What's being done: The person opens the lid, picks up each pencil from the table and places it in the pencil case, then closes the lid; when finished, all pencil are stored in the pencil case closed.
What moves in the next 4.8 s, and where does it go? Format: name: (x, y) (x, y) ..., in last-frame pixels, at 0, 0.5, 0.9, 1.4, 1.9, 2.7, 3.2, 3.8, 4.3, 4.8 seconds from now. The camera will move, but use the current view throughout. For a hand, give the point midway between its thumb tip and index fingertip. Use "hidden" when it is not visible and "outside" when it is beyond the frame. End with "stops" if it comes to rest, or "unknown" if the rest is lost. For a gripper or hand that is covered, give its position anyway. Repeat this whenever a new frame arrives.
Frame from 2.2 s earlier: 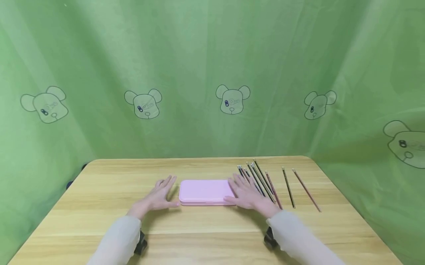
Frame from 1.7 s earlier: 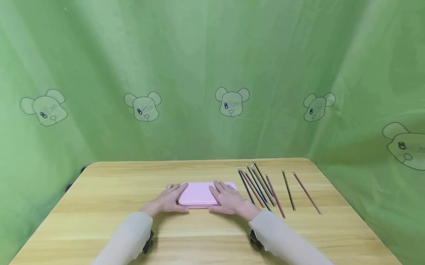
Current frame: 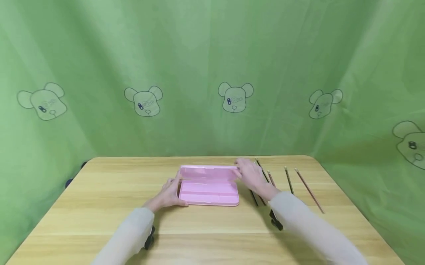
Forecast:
right hand: (243, 167) (244, 169) (244, 179) (244, 179) (245, 179) (275, 179) (297, 177) (314, 187) (316, 191) (312, 187)

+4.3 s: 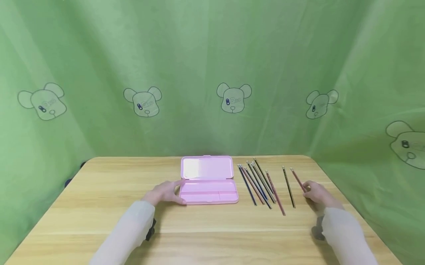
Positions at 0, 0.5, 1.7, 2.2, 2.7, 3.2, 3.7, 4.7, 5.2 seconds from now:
red pencil: (305, 190) (301, 186) (252, 177) (230, 183) (212, 188) (207, 190) (208, 192) hidden hidden
right hand: (313, 190) (309, 186) (265, 179) (245, 184) (228, 187) (223, 187) (227, 184) (269, 179) (285, 178)

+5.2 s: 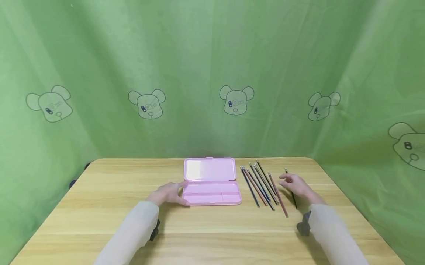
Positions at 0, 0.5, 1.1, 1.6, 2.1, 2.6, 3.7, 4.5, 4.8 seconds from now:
dark green pencil: (292, 188) (292, 188) (290, 189) (288, 184) (273, 176) (247, 180) (211, 189) stops
right hand: (287, 179) (297, 184) (298, 188) (298, 185) (283, 177) (262, 182) (226, 187) stops

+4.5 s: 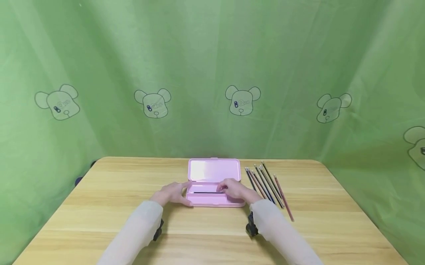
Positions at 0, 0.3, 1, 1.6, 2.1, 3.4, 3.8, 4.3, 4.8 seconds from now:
red pencil: (284, 198) (284, 198) (284, 198) (284, 198) (284, 198) (283, 187) (264, 180) (244, 187) (223, 189)
right hand: (231, 191) (230, 190) (245, 186) (276, 185) (290, 191) (292, 187) (276, 184) (257, 188) (238, 188)

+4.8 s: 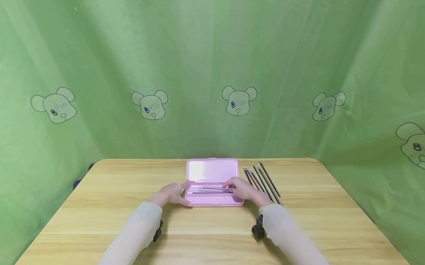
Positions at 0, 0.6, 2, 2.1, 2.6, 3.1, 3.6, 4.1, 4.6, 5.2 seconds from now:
red pencil: (221, 188) (212, 189) stops
black pencil with lettering: (270, 180) (270, 180) (270, 180) (270, 180) (270, 180) (270, 179) (272, 179) (274, 181) (269, 172) (238, 175)
right hand: (236, 187) (226, 188) (255, 183) (260, 182) (282, 184) (282, 182) (284, 181) (287, 184) (285, 178) (260, 179)

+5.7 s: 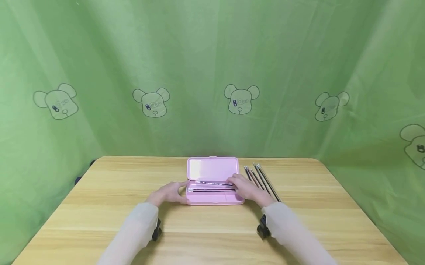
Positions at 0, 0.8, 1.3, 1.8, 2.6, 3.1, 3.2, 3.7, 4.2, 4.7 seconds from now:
right hand: (240, 184) (232, 185) (231, 185) (232, 186) (234, 184) (251, 180) (254, 180) (267, 181) (279, 183) (282, 184)

